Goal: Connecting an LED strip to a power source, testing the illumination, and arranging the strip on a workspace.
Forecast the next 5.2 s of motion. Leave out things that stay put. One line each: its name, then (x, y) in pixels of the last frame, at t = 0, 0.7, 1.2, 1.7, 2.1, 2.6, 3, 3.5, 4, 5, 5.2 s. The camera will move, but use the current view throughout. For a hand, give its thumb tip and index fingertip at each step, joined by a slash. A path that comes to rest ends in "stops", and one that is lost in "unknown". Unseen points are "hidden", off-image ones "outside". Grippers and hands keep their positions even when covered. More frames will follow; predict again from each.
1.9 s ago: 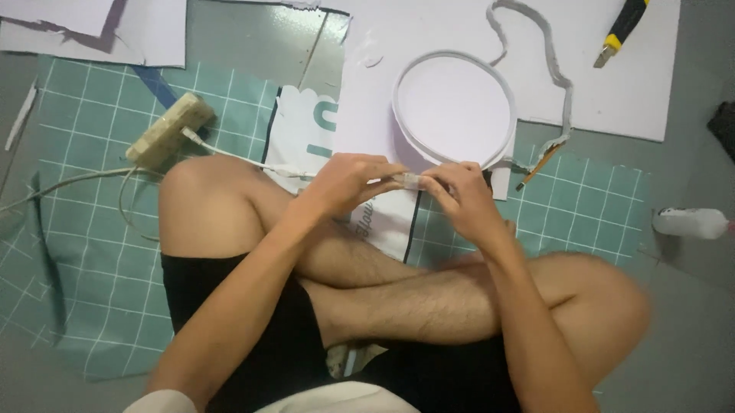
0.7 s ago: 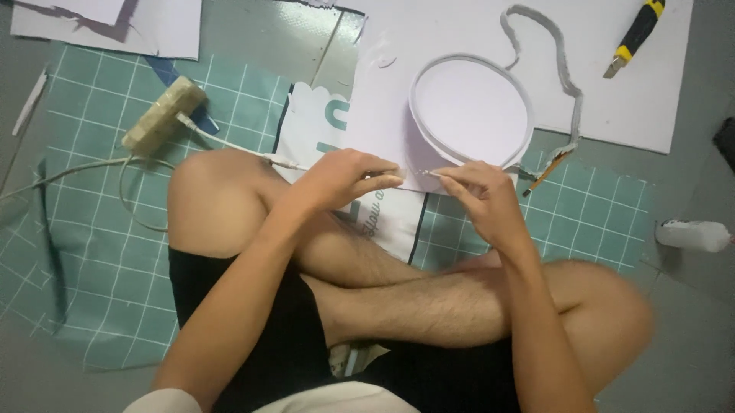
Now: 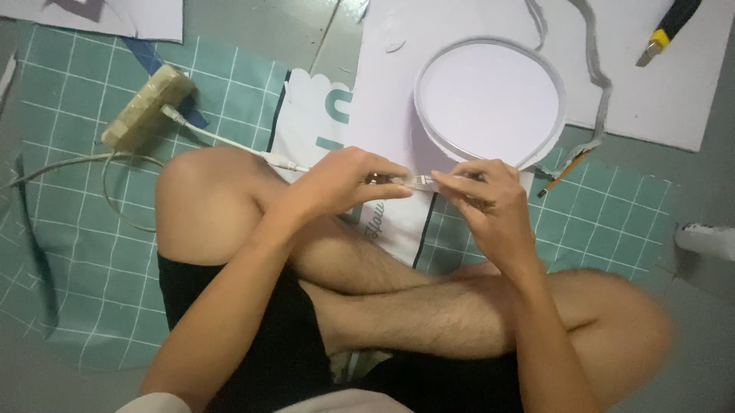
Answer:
white flexible LED strip: (551, 151) (542, 150) (542, 149) (551, 157) (558, 159) (564, 158) (618, 120) stops
white power cord with connector: (280, 161) (277, 154) (279, 152) (273, 165) (273, 167) (270, 177) (251, 142) (233, 202) (233, 202) (233, 202) (240, 213)
left hand: (406, 194)/(410, 174) (405, 197)/(411, 175) (412, 191)/(411, 178) (416, 194)/(415, 180) (418, 196)/(413, 180) (424, 181)/(400, 167) (376, 147)/(372, 122) (396, 223)/(399, 215) (392, 46)/(390, 25) (415, 186)/(420, 169) (378, 142)/(390, 133)
right hand: (443, 189)/(433, 176) (434, 192)/(427, 178) (429, 194)/(427, 183) (432, 191)/(436, 190) (428, 193)/(430, 187) (425, 182)/(434, 179) (438, 186)/(432, 188) (390, 232)/(389, 236) (389, 244)/(391, 252) (426, 197)/(422, 191) (477, 185)/(478, 175)

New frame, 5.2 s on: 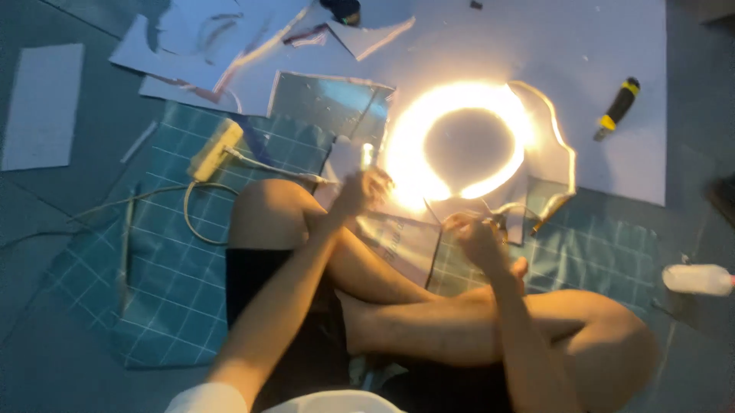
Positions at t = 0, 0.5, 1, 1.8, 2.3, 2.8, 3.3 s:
white flexible LED strip: (519, 151) (489, 149) (480, 166) (475, 167) (476, 169) (487, 157) (525, 131)
white foam ring: (467, 147) (467, 147) (467, 147) (467, 147) (467, 147) (467, 147) (483, 103)
white power cord with connector: (308, 178) (286, 178) (287, 193) (277, 199) (277, 199) (282, 188) (278, 187)
left hand: (380, 191)/(388, 186) (374, 197)/(370, 181) (379, 207)/(380, 200) (385, 197)/(384, 204) (390, 202)/(387, 215) (378, 197)/(379, 211) (370, 194)/(367, 209)
right hand: (454, 228)/(454, 221) (410, 203)/(411, 213) (392, 199)/(387, 216) (399, 192)/(394, 207) (398, 193)/(394, 209) (416, 190)/(413, 203) (509, 144)/(491, 162)

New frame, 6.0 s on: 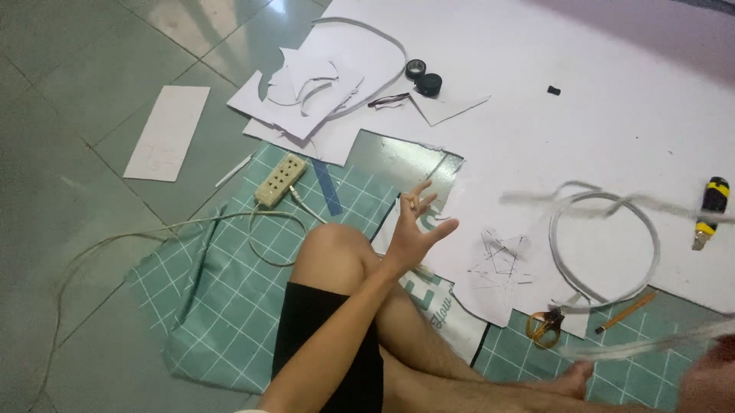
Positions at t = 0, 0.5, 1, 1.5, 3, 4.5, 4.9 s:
white flexible LED strip: hidden (633, 258) (598, 239) (515, 200) (513, 226) (498, 221) (496, 221)
left hand: (457, 221)/(426, 204) (488, 286)/(490, 282) (472, 258)/(452, 250) (428, 220)/(418, 214) (454, 306)/(439, 272) (469, 272)/(448, 257) (450, 261)/(436, 249)

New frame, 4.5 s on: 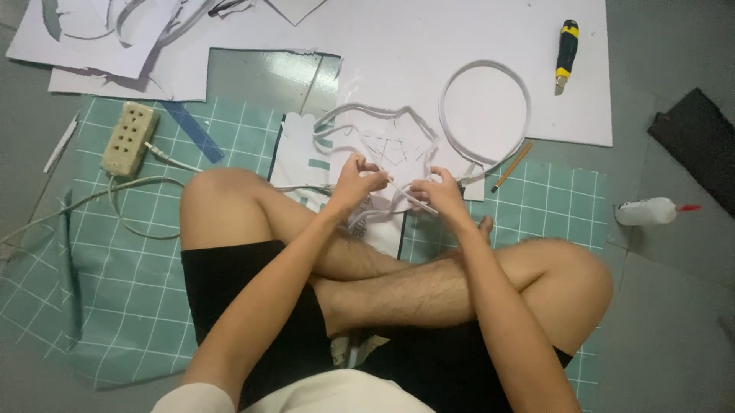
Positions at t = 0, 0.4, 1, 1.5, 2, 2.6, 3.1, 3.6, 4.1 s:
left hand: (387, 173)/(363, 164) (366, 167)/(349, 159) (375, 194)/(375, 176) (380, 190)/(370, 181) (385, 177)/(382, 187) (395, 196)/(393, 194) (342, 136)/(324, 119) (339, 141)/(323, 125) (336, 143)/(323, 129)
right hand: (413, 183)/(433, 169) (420, 180)/(433, 172) (424, 196)/(432, 199) (424, 187)/(432, 183) (413, 177)/(417, 178) (394, 184)/(394, 187) (445, 158)/(444, 159) (445, 68)/(449, 72) (432, 163)/(443, 170)

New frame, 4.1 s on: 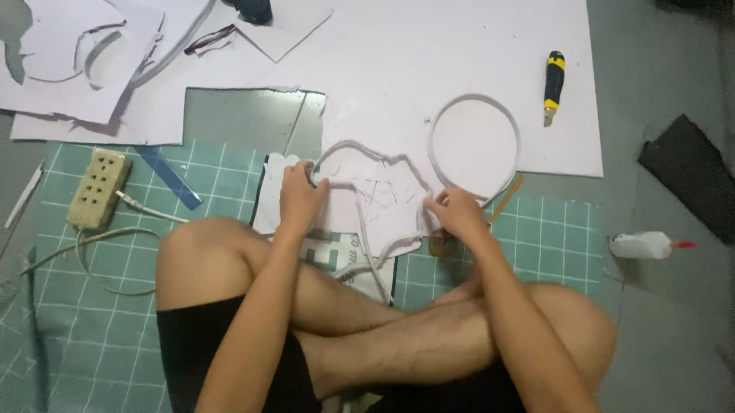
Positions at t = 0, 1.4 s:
white flexible LED strip: (393, 158) (395, 137)
left hand: (326, 181)/(311, 167) (354, 196)/(326, 175)
right hand: (427, 199)/(438, 204) (423, 189)/(440, 170)

